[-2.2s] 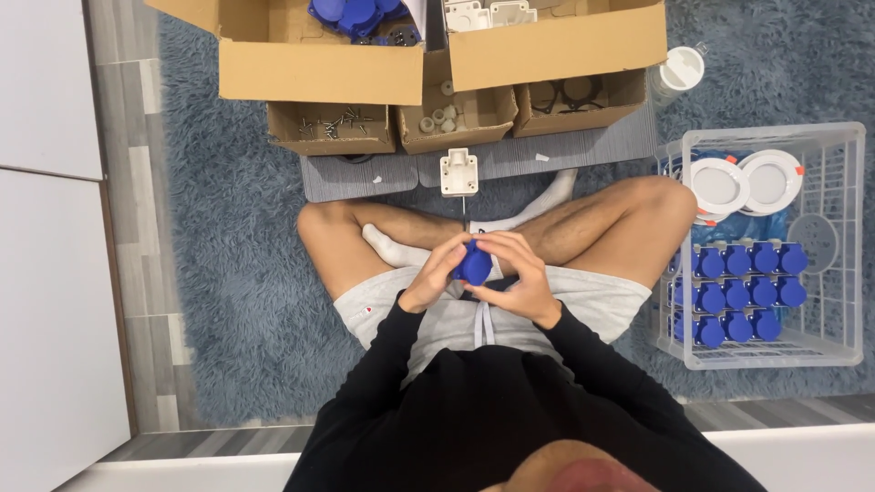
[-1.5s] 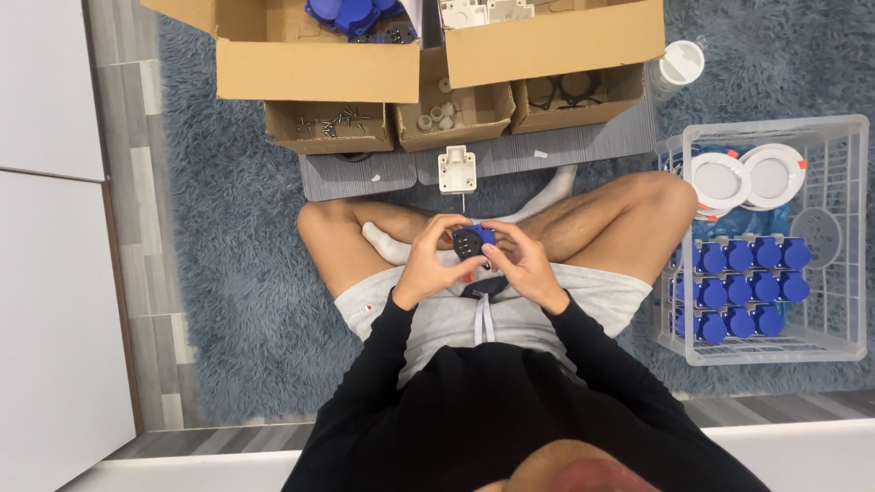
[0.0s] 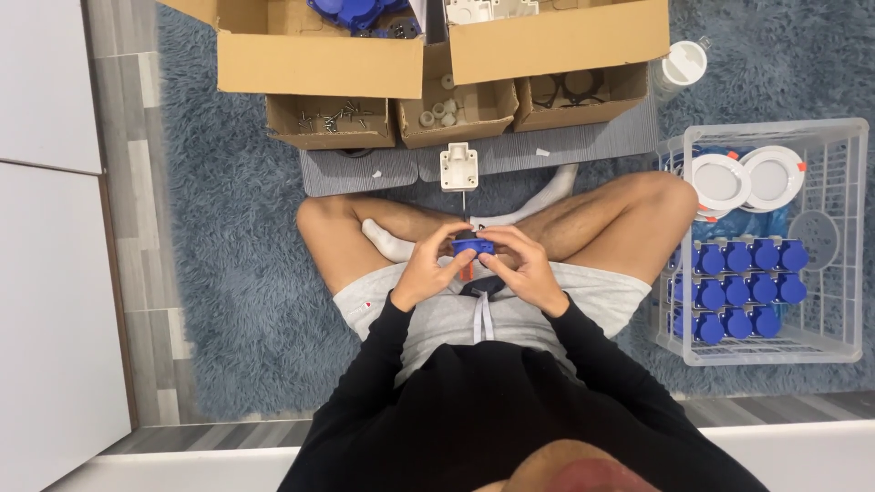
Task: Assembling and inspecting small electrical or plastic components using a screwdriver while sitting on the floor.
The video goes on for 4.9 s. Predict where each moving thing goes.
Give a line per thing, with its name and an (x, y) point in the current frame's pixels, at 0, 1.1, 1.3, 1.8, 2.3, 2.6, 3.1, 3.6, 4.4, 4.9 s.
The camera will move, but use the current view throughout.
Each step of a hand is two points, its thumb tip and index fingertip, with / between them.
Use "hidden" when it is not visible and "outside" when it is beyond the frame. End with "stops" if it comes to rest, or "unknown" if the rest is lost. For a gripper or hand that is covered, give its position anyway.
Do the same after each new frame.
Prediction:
right hand: (483, 256)/(479, 234) (486, 250)/(481, 225) (486, 251)/(482, 224) (491, 247)/(484, 222) (489, 254)/(486, 228) (487, 259)/(486, 240) (492, 248)/(485, 223) (484, 255)/(481, 231) (481, 259)/(479, 234) (486, 254)/(485, 217)

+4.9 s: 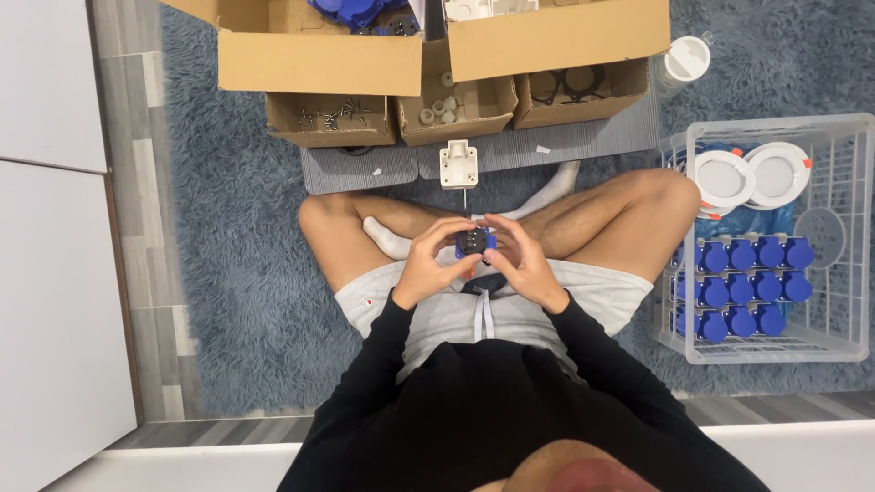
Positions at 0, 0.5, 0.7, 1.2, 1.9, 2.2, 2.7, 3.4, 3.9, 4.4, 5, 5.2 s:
blue socket cap with black core: (474, 242) (475, 238) (475, 237) (439, 200) (310, 2) hidden hidden hidden hidden hidden hidden hidden
white square plastic socket housing: (458, 165) (458, 165) (458, 165) (458, 165) (458, 165) (458, 165) (458, 165) (474, 164) (485, 159) (481, 151) stops
left hand: (481, 257)/(476, 225) (483, 259)/(479, 220) (481, 255)/(480, 224) (444, 215)/(435, 175) (323, 15)/outside (358, 60)/(351, 27) (454, 178)/(442, 150) (491, 181)/(464, 133) (496, 183)/(474, 146) (494, 177)/(467, 136) (488, 174)/(470, 132) (487, 178)/(470, 132)
right hand: (488, 252)/(487, 214) (481, 252)/(481, 223) (483, 251)/(482, 220) (499, 235)/(498, 209) (525, 220)/(529, 194) (545, 201)/(548, 183) (541, 164)/(542, 144) (560, 150)/(553, 144) (535, 154)/(533, 144) (501, 147)/(497, 139) (484, 142)/(477, 135) (486, 139)/(480, 133)

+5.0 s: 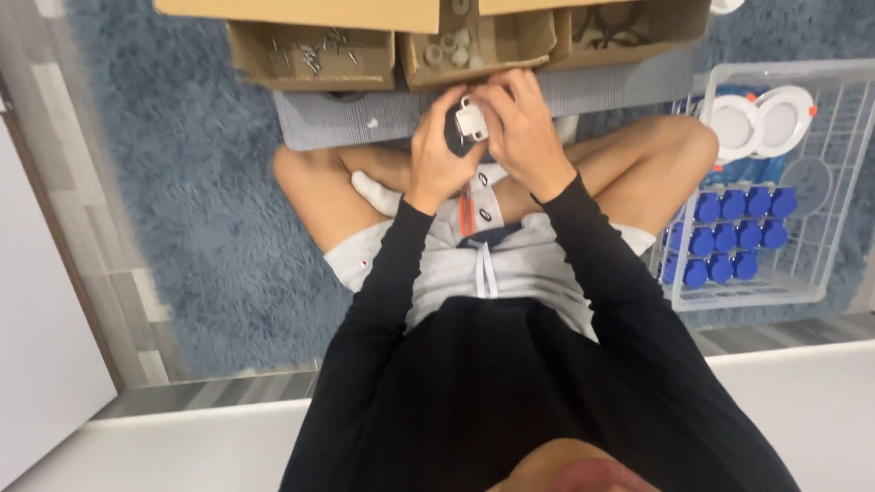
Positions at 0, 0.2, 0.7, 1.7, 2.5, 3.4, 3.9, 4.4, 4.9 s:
white square plastic socket housing: (473, 120) (475, 123) (476, 123) (480, 128) (483, 132) (487, 129) (496, 124) (492, 119) (493, 107)
right hand: (481, 104)/(474, 96) (483, 100)/(477, 94) (483, 101)/(478, 96) (485, 102)/(476, 104) (489, 107)/(480, 111) (491, 110)/(483, 111) (521, 109)/(518, 105) (506, 101)/(500, 95) (506, 88)/(500, 84)

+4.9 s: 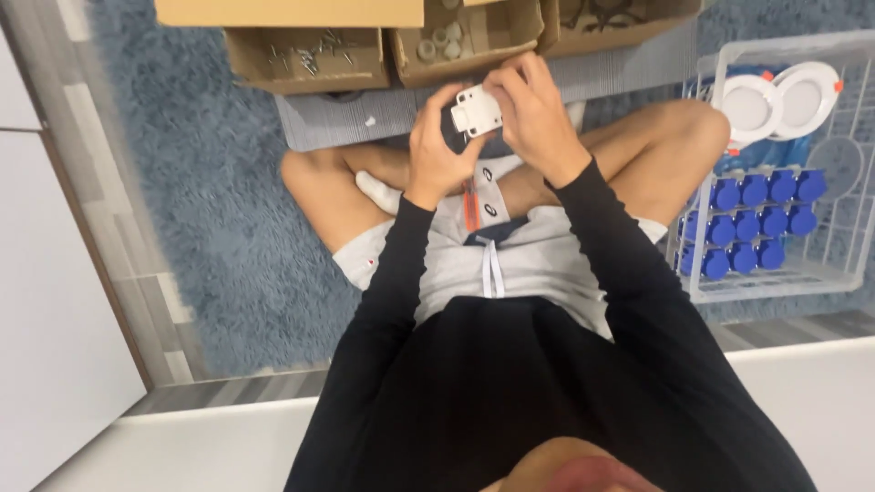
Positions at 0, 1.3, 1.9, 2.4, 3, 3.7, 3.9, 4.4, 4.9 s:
white square plastic socket housing: (479, 111) (477, 114) (480, 116) (482, 117) (484, 119) (514, 122) (517, 126) (510, 105) (504, 107)
left hand: (488, 135)/(459, 87) (494, 139)/(460, 92) (496, 140)/(461, 94) (499, 141)/(464, 95) (498, 141)/(472, 93) (524, 143)/(493, 102) (523, 152)/(510, 99) (514, 133)/(494, 88) (515, 133)/(487, 93)
right hand: (496, 91)/(489, 88) (504, 122)/(494, 124) (504, 123)/(497, 127) (509, 126)/(501, 130) (514, 128)/(509, 128) (561, 120)/(551, 109) (554, 121)/(546, 110) (544, 105)/(541, 95) (530, 107)/(525, 103)

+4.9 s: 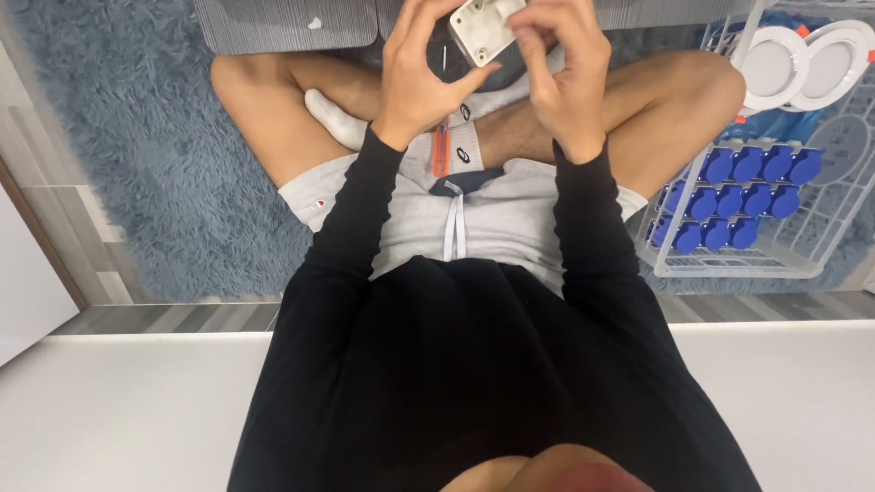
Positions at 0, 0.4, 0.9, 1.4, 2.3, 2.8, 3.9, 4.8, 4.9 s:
left hand: (496, 66)/(464, 3) (487, 64)/(465, 3) (484, 74)/(481, 1) (490, 79)/(488, 8) stops
right hand: (517, 33)/(512, 26) (488, 49)/(484, 45) (498, 59)/(484, 61) (493, 56)/(490, 69) stops

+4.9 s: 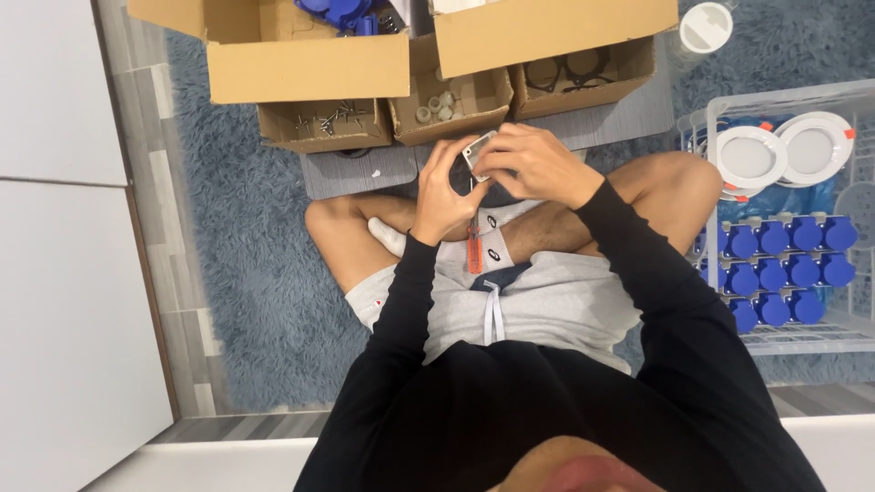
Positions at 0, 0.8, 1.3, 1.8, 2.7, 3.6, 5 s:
right hand: (486, 167)/(487, 174) (489, 169)/(486, 174) (490, 167)/(489, 174) (491, 168)/(487, 176) (491, 161)/(481, 163) (494, 153)/(486, 144) (486, 143)/(479, 142)

